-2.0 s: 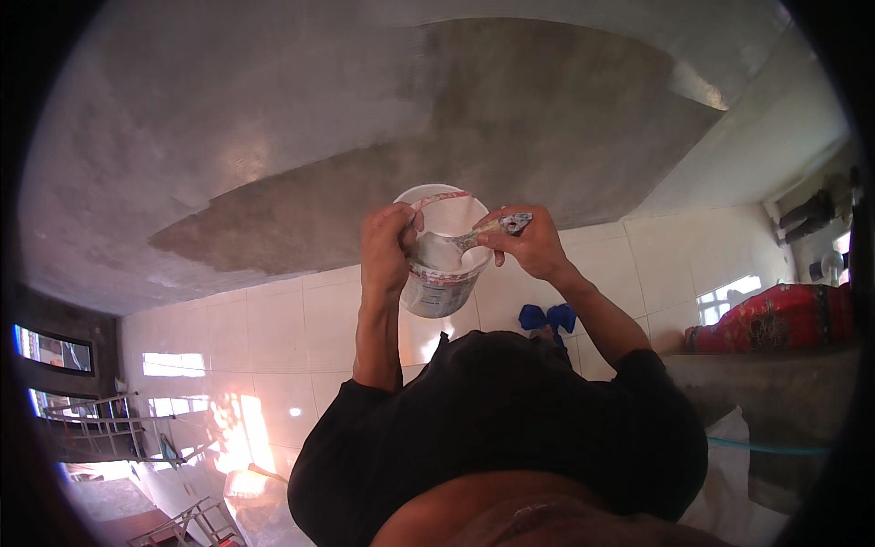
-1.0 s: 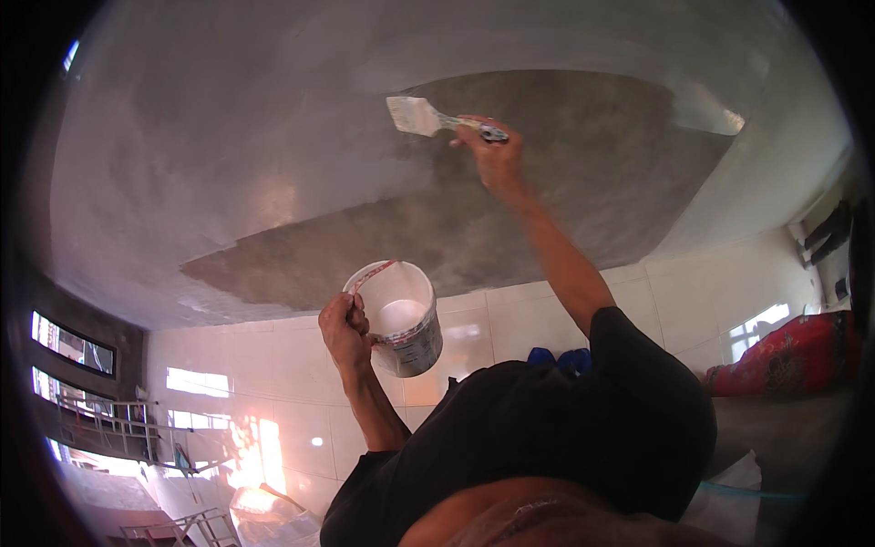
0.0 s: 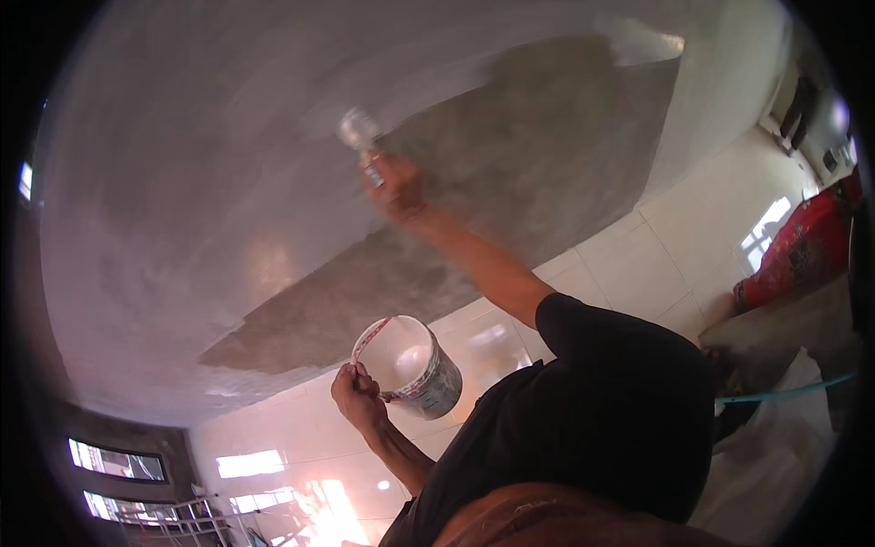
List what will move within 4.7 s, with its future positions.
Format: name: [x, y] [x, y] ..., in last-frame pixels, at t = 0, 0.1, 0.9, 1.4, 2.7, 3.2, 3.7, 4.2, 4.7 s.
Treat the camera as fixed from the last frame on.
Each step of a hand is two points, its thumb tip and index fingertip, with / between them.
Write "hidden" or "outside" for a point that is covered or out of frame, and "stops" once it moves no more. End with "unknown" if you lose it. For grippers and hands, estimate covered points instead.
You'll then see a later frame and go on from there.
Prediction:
white paint bucket: [407, 366] [403, 374] [427, 360] [413, 369] [407, 377] [406, 375] [403, 380] [397, 366] [391, 349]
paintbrush: [365, 148] [357, 158] [604, 56] [413, 98] [578, 42] [509, 51] [311, 166] [401, 257] [401, 324]
left hand: [345, 363]/[359, 369] [341, 369]/[354, 378] [348, 370]/[362, 382] [324, 368]/[341, 380] [327, 379]/[341, 387] [344, 378]/[357, 387] [351, 377]/[363, 386] [345, 369]/[356, 387] [336, 337]/[352, 353]
right hand: [388, 153]/[395, 144] [360, 175]/[365, 164] [601, 62]/[609, 62] [426, 106]/[430, 96] [588, 46]/[592, 46] [504, 61]/[513, 60] [324, 180]/[324, 169] [416, 251]/[412, 242] [415, 326]/[408, 310]

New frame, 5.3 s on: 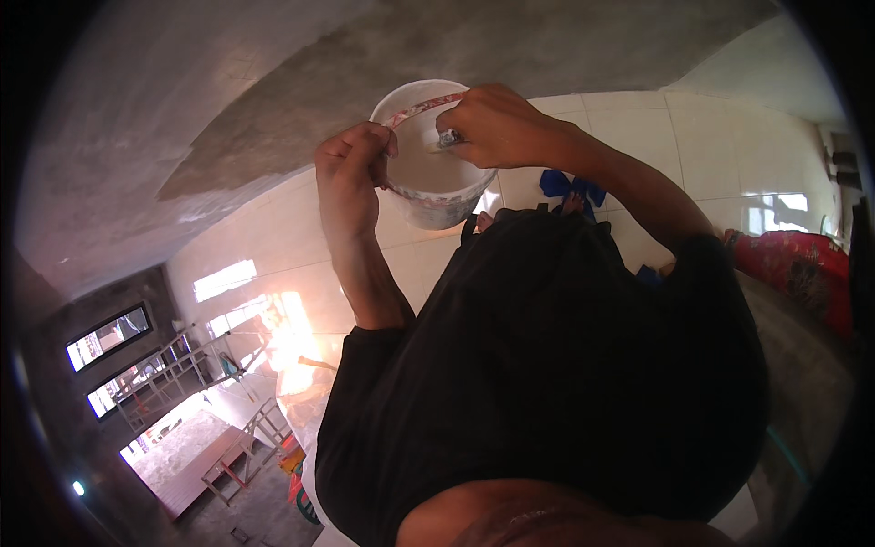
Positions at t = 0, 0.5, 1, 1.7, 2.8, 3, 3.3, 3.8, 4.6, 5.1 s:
paintbrush: [446, 139] [453, 135] [443, 123] [451, 144] [444, 135] [441, 111] [452, 114] [489, 121] outside outside
left hand: [376, 131]/[392, 150] [379, 137]/[396, 156] [383, 135]/[399, 157] [370, 131]/[388, 149] [365, 135]/[383, 154] [369, 134]/[386, 153] [367, 135]/[389, 153] [361, 139]/[380, 155] [347, 157]/[366, 170] [348, 166]/[364, 176]
right hand: [461, 143]/[453, 133] [465, 147]/[457, 129] [462, 133]/[456, 114] [470, 136]/[467, 128] [463, 129]/[460, 122] [460, 123]/[456, 105] [467, 128]/[462, 109] [523, 104]/[516, 97] outside outside

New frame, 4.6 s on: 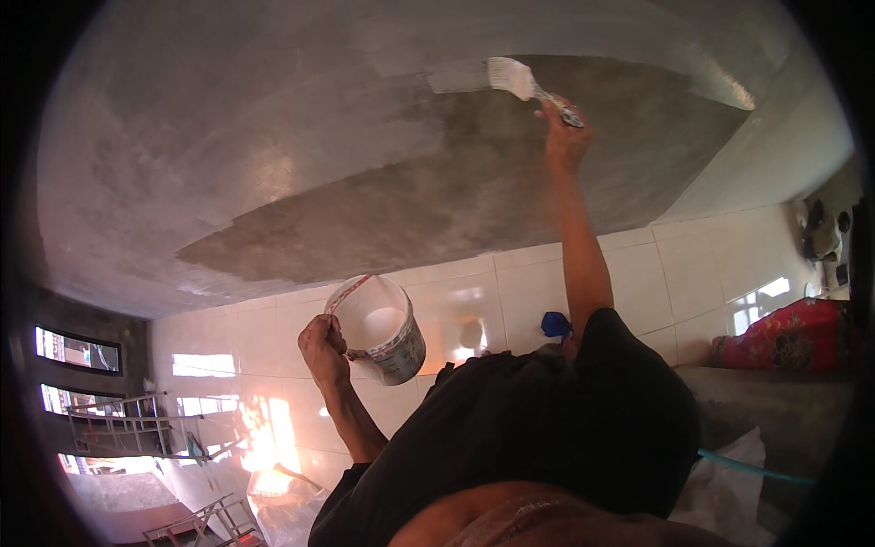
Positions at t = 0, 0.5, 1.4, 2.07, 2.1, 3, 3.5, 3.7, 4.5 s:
white paint bucket: [377, 328] [380, 327] [386, 326] [391, 326] [391, 326] [394, 324] [396, 323] [393, 331] [401, 322]
paintbrush: [536, 92] [452, 89] [590, 79] [608, 69] [618, 73] [566, 54] [542, 53] [430, 72] [604, 64]
right hand: [547, 104]/[552, 99] [446, 105]/[455, 99] [579, 87]/[589, 89] [616, 79]/[622, 78] [625, 81]/[631, 81] [572, 62]/[577, 61] [522, 68]/[534, 65] [442, 84]/[451, 73] [591, 75]/[600, 74]

